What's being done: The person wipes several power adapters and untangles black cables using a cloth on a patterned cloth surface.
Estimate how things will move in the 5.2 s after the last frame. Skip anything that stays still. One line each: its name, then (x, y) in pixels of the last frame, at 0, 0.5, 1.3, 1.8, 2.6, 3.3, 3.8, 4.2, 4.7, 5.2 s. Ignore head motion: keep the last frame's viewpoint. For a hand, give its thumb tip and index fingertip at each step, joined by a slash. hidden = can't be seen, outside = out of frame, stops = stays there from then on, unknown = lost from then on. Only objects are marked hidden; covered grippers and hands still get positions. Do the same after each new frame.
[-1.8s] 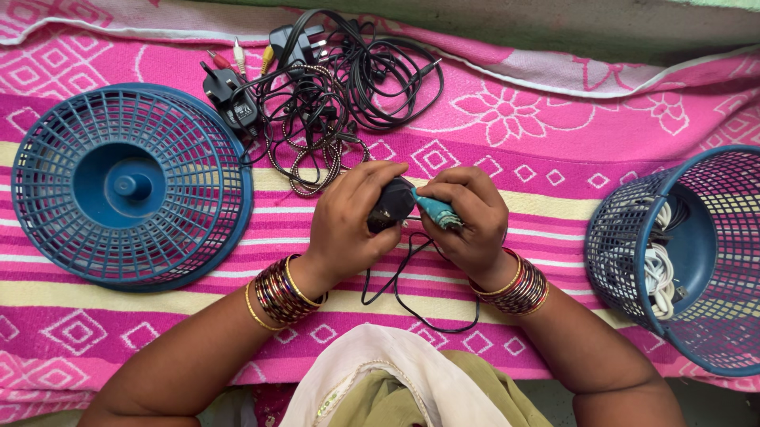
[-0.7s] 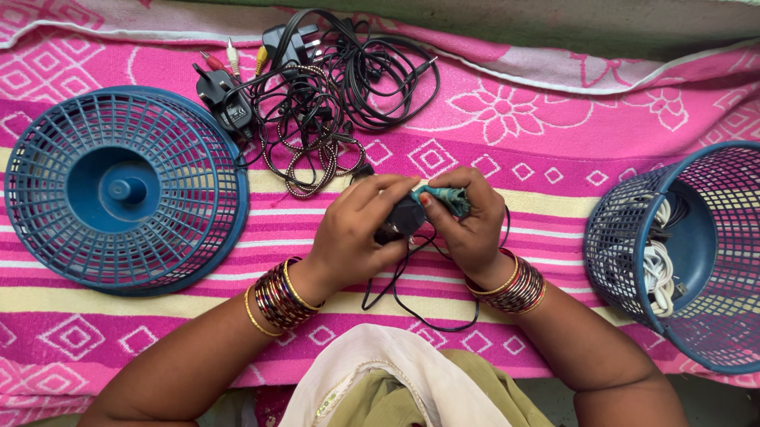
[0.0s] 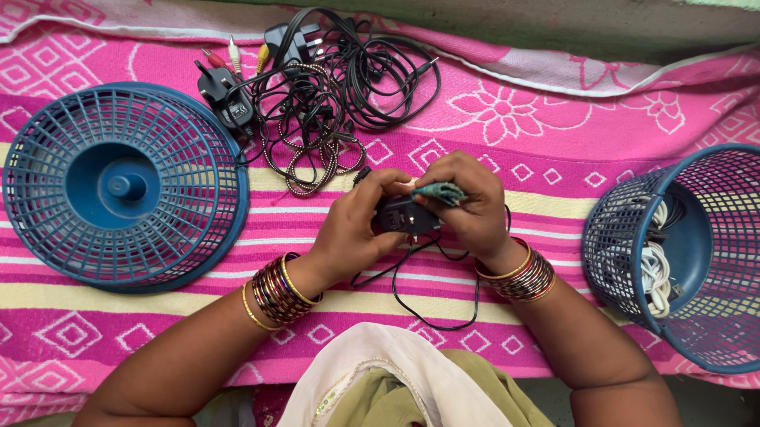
black power adapter with cord: (405, 216) (413, 219) (401, 202) (392, 194) (384, 184) (371, 187) (390, 184) (392, 176) (390, 180) (389, 173)
small teal wiping cloth: (441, 192) (441, 185) (447, 176) (473, 188) (420, 200) (427, 190) (420, 197) (425, 178) (413, 190) (420, 173)
left hand: (405, 234)/(406, 183) (408, 236)/(399, 176) (404, 228)/(384, 167) (401, 222)/(396, 167) (394, 210)/(387, 159) (382, 206)/(371, 159) (399, 209)/(395, 157) (386, 192)/(387, 151) (393, 195)/(393, 154) (391, 196)/(386, 150)
right hand: (421, 195)/(426, 184) (423, 196)/(425, 184) (425, 183)/(429, 172) (448, 181)/(464, 172) (436, 202)/(420, 183) (442, 195)/(425, 176) (433, 199)/(433, 191) (439, 181)/(428, 170) (432, 197)/(417, 188) (420, 186)/(422, 169)

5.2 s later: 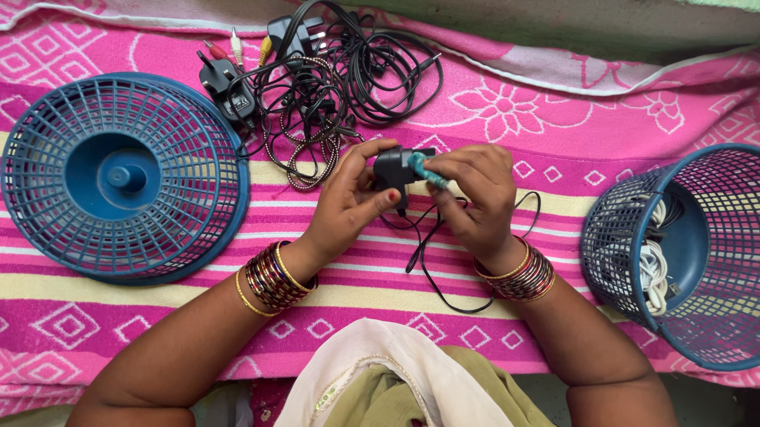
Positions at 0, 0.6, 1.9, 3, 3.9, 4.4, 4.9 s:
black power adapter with cord: (394, 170) (396, 179) (394, 185) (392, 186) (388, 175) (383, 169) (384, 169)
small teal wiping cloth: (426, 170) (432, 174) (433, 186) (432, 184) (437, 180) (427, 195) (426, 189)
left hand: (396, 193)/(392, 146) (400, 205)/(394, 156) (401, 211)/(392, 162) (400, 210)/(393, 166) (395, 199)/(387, 151) (391, 192)/(380, 146) (397, 197)/(381, 142)
right hand: (426, 183)/(429, 166) (434, 175)/(443, 187) (428, 182)/(443, 179) (424, 183)/(436, 193) (428, 181)/(445, 176) (417, 198)/(418, 184) (412, 195)/(416, 182)

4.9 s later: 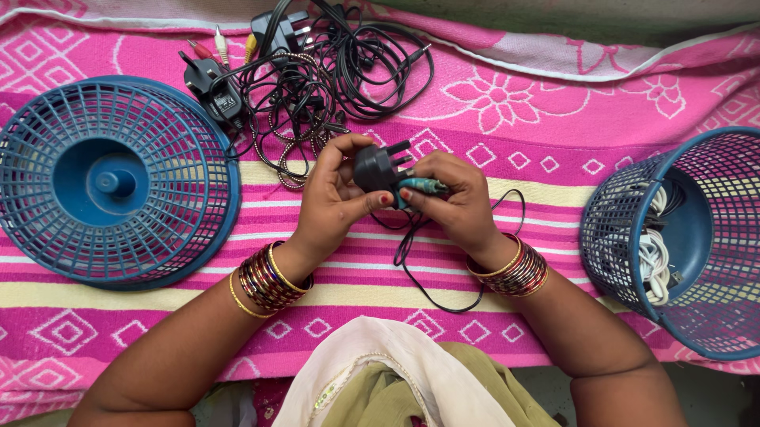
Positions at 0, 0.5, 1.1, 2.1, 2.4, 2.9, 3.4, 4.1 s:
black power adapter with cord: (375, 170) (377, 168) (379, 170) (372, 165) (374, 166) (382, 177) (374, 169) (387, 180)
small teal wiping cloth: (418, 189) (415, 202) (428, 178) (422, 182) (417, 196) (418, 198) (397, 223) (413, 211)
left hand: (389, 198)/(371, 143) (388, 197)/(371, 140) (388, 199)/(376, 143) (379, 188)/(367, 134) (383, 197)/(370, 141) (387, 203)/(390, 148) (369, 178)/(380, 135) (374, 185)/(393, 148)
right hand: (404, 196)/(409, 182) (400, 204)/(407, 193) (404, 183)/(412, 178) (405, 183)/(406, 179) (400, 197)/(405, 187) (395, 192)/(408, 183) (383, 217)/(390, 211) (393, 204)/(408, 197)

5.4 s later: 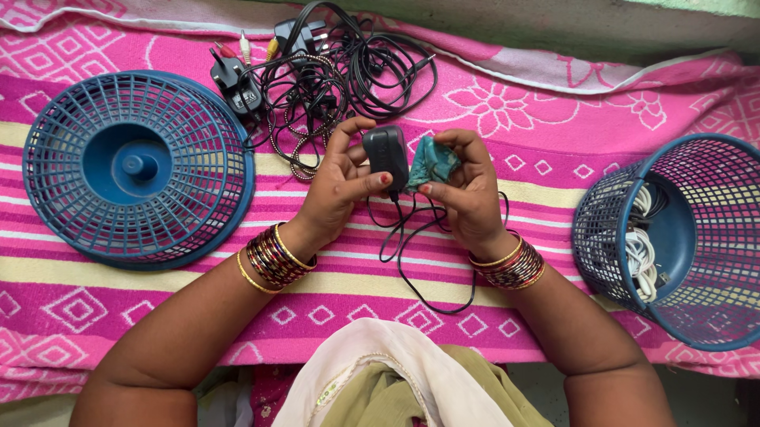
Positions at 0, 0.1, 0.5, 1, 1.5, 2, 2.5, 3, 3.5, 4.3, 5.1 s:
black power adapter with cord: (386, 158) (389, 160) (382, 175) (382, 191) (389, 186) (364, 184) (391, 195) (405, 199) (381, 186) (383, 208) (372, 194)
small teal wiping cloth: (432, 163) (430, 166) (430, 169) (430, 173) (463, 150) (389, 183) (400, 180) (423, 180) (398, 179) (410, 189) (379, 192)
left hand: (387, 177)/(374, 124) (389, 182)/(375, 123) (362, 170)/(393, 155) (374, 167)/(396, 165) (377, 177)/(399, 155) (336, 144)/(379, 158) (374, 162)/(405, 158) (394, 202)/(402, 180) (362, 159)/(387, 168) (373, 172)/(392, 171) (349, 151)/(381, 160)
right hand: (424, 185)/(438, 137) (431, 178)/(432, 143) (445, 166)/(431, 150) (431, 176)/(431, 149) (480, 150)/(468, 135) (374, 247)/(364, 230) (409, 187)/(397, 150) (435, 190)/(416, 159) (377, 237)/(363, 226) (395, 208)/(390, 192) (372, 235)/(372, 184)

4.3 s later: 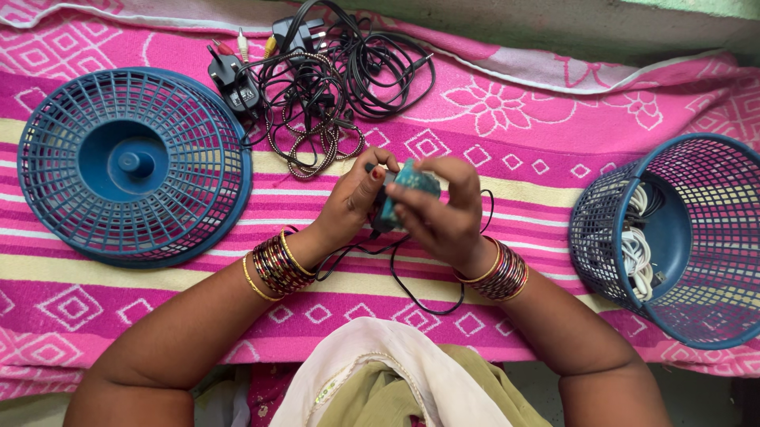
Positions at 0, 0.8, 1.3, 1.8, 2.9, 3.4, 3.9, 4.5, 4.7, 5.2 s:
black power adapter with cord: (382, 206) (372, 193) (368, 182) (371, 180) (381, 192) (397, 179) (398, 171) (375, 146) (407, 203) (376, 147)
small teal wiping cloth: (410, 187) (379, 190) (379, 189) (384, 189) (405, 181) (413, 158) (417, 154) (391, 168) (394, 176) (394, 168)
left hand: (373, 170)/(392, 169) (349, 149)/(380, 159) (344, 147)/(376, 161) (348, 149)/(380, 162) (362, 165)/(380, 161) (380, 183)/(376, 160) (395, 192)/(391, 156) (373, 160)/(375, 143) (404, 209)/(405, 162) (363, 153)/(377, 132)
right hand: (395, 207)/(390, 191) (372, 233)/(372, 182) (368, 246)/(364, 199) (369, 265)/(364, 217) (380, 220)/(398, 156) (388, 212)/(396, 163) (406, 191)/(417, 139) (381, 235)/(396, 146) (388, 233)/(401, 141) (384, 227)/(395, 159)

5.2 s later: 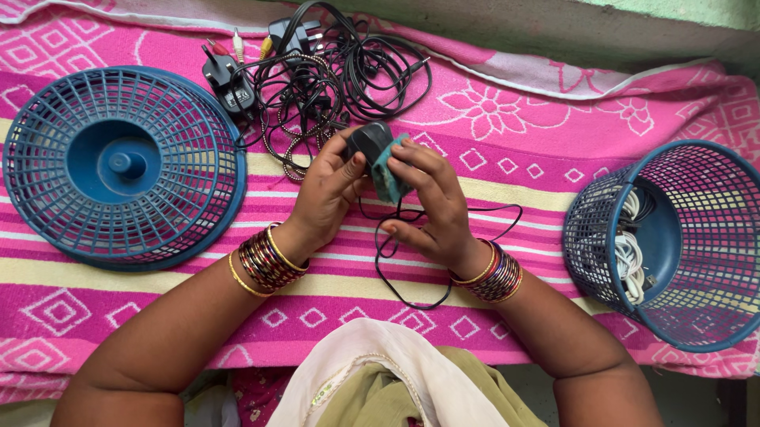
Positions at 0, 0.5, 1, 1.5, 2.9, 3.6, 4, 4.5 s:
black power adapter with cord: (372, 146) (373, 150) (397, 198) (379, 155) (375, 160) (394, 197) (379, 161) (382, 160)
small teal wiping cloth: (391, 168) (387, 170) (388, 172) (398, 181) (383, 178) (393, 178) (403, 172) (427, 174)
left hand: (360, 152)/(373, 131) (366, 162)/(375, 138) (396, 205)/(395, 158) (365, 160)/(372, 136) (376, 181)/(375, 142) (385, 207)/(388, 161) (374, 177)/(371, 136) (387, 181)/(373, 130)
right hand: (380, 227)/(392, 159) (393, 204)/(391, 152) (378, 221)/(394, 145) (394, 203)/(399, 170) (388, 197)/(383, 159) (382, 221)/(387, 159) (389, 201)/(402, 142) (405, 182)/(416, 150)

